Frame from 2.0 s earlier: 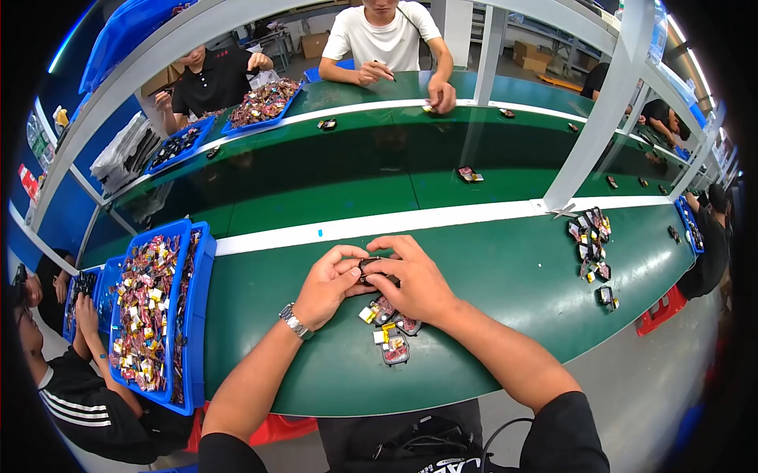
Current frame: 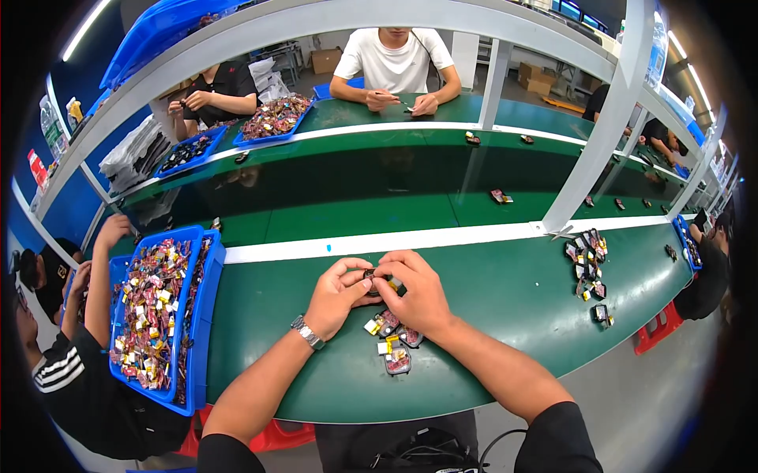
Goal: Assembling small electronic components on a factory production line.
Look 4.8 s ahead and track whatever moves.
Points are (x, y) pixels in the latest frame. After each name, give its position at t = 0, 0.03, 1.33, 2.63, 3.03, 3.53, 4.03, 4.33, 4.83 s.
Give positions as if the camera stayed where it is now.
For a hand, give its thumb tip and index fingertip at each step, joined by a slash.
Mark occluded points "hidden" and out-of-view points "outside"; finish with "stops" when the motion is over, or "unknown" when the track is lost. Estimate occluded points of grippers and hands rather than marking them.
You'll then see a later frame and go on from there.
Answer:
black casing with circuit board: (381, 281) (381, 281) (412, 201) (459, 201) stops
black casing with circuit board: (384, 323) (384, 323) (384, 323) (378, 278) (369, 260) (372, 268) (360, 263) (361, 266) (364, 270)
left hand: (368, 281)/(370, 266) (367, 281)/(369, 266) (355, 264)/(360, 259) (346, 259)/(349, 248) (340, 259)/(340, 233) (363, 266)/(372, 245) (360, 254)/(370, 243) stops
right hand: (382, 281)/(381, 273) (381, 282)/(380, 273) (416, 210)/(422, 196) (358, 266)/(366, 245) (360, 254)/(364, 248) (379, 255)/(377, 249) (379, 265)/(370, 254) (377, 265)/(373, 252) (377, 268)/(371, 260)

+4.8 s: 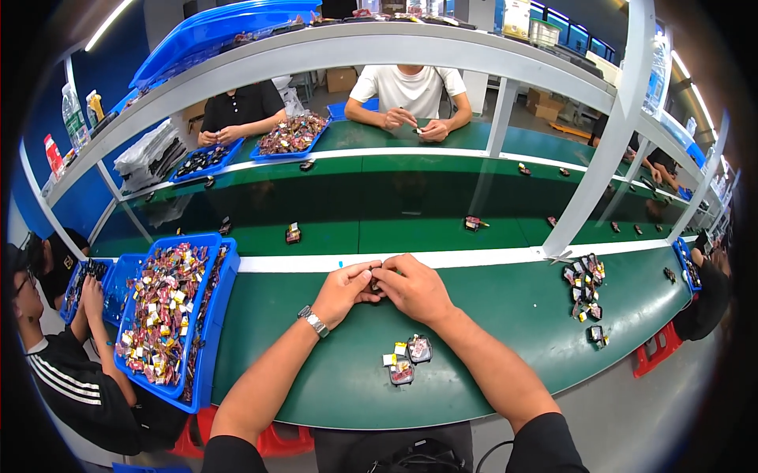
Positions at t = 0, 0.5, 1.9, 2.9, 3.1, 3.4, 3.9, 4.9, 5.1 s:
black casing with circuit board: (375, 284) (372, 279) (379, 281) (374, 278) (377, 277) (378, 277) (377, 276) (377, 287) (394, 260)
right hand: (386, 284)/(381, 276) (372, 287)/(372, 282) (381, 291)/(381, 285) (381, 288)/(377, 281) (383, 288)/(378, 281) (380, 288)/(375, 280) (384, 278)/(384, 271) (380, 277)/(380, 267) (401, 249)/(402, 244)

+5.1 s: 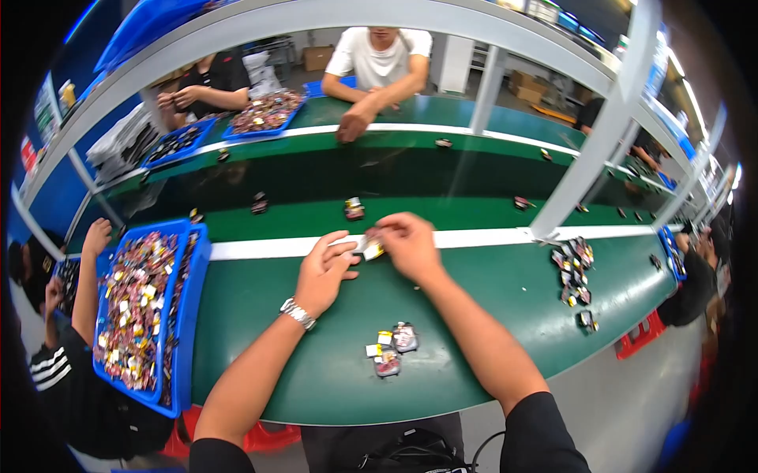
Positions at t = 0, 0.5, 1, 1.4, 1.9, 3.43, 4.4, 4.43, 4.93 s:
black casing with circuit board: (375, 242) (420, 228) (482, 208) stops
black casing with circuit board: (354, 209) (360, 207) (360, 272) (367, 270) stops
left hand: (348, 254)/(348, 237) (352, 257)/(357, 251) (344, 252)/(360, 257) (356, 265)/(367, 250) (358, 273)/(363, 253) (353, 265)/(362, 255) (353, 264)/(361, 255) (353, 264)/(361, 255) (353, 259)/(361, 248)
right hand: (382, 230)/(383, 225) (368, 210)/(384, 196) (372, 281)/(368, 244) (372, 269)/(376, 256) (371, 273)/(368, 263) (367, 279)/(364, 271) (368, 278)/(363, 270) (367, 279)/(362, 270) (371, 267)/(367, 257)

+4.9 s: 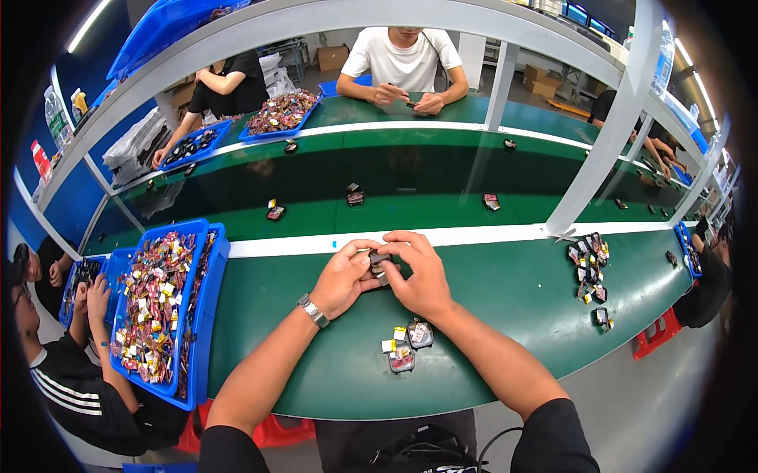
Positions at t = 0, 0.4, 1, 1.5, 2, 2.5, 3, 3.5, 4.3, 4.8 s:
black casing with circuit board: (380, 265) (371, 267) (371, 266) (396, 264) (413, 273) (390, 268) (446, 196) (469, 198) stops
black casing with circuit board: (354, 196) (354, 196) (354, 196) (354, 196) (354, 196) (354, 196) (354, 196) (424, 181) (382, 269) (380, 268)
left hand: (369, 255)/(377, 245) (370, 256)/(379, 247) (373, 256)/(380, 248) (373, 257)/(377, 252) (364, 258)/(368, 254) (371, 262)/(374, 255) (374, 256)/(376, 248) (368, 259)/(372, 253) (373, 265)/(384, 250) (376, 269)/(384, 251)
right hand: (387, 264)/(382, 254) (385, 268)/(385, 260) (386, 268)/(387, 258) (383, 266)/(387, 258) (378, 265)/(380, 259) (383, 262)/(385, 255) (453, 191)/(456, 192) (408, 200)/(421, 186) (401, 272)/(398, 239) (393, 270)/(390, 262)

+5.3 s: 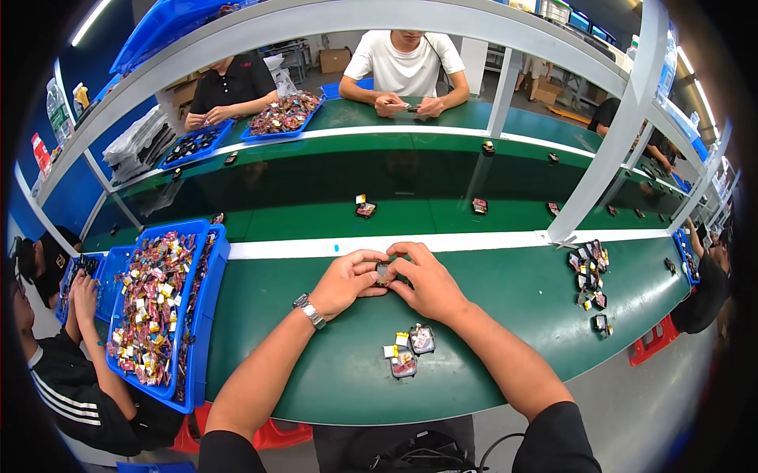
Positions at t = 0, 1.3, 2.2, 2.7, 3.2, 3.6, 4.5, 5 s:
black casing with circuit board: (385, 273) (401, 272) (404, 265) (409, 266) (423, 266) (418, 266) (374, 265) (378, 263)
right hand: (394, 285)/(391, 275) (388, 283)/(383, 274) (386, 283)/(381, 269) (387, 280)/(384, 272) (390, 281)/(386, 272) (389, 282)/(384, 274) (391, 273)/(387, 263) (390, 267)/(389, 262)

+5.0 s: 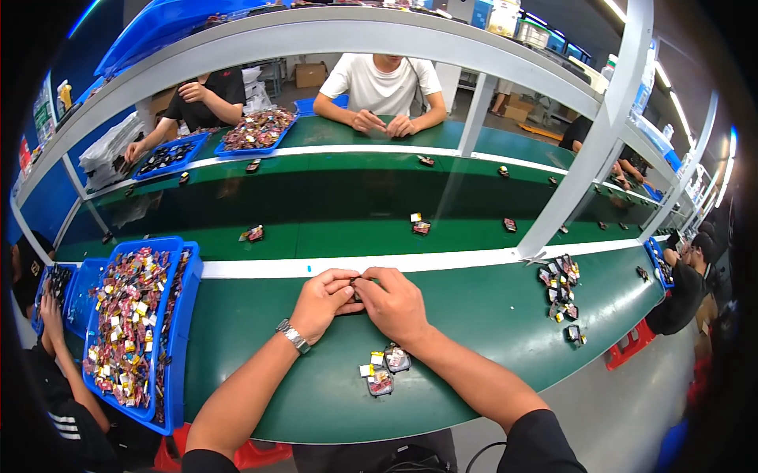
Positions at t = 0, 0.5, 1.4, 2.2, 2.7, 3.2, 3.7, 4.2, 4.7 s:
black casing with circuit board: (356, 287) (354, 238) (417, 234) stops
black casing with circuit board: (420, 226) (420, 226) (448, 225) (368, 301) (372, 299) (370, 302) (361, 302) (364, 306) (374, 308)
left hand: (351, 287)/(357, 276) (332, 268)/(330, 248) (345, 279)/(352, 273) (355, 292)/(365, 278) (359, 295)/(366, 281) (352, 292)/(362, 279) (354, 291)/(363, 277) (356, 298)/(366, 283) (356, 298)/(365, 286)
right hand: (363, 287)/(362, 282) (353, 248)/(353, 232) (441, 230)/(454, 217) (372, 302)/(374, 282) (371, 301)/(369, 290) (369, 300)/(367, 292) (377, 301)/(374, 293) (371, 304)/(368, 298) (367, 309)/(366, 304)

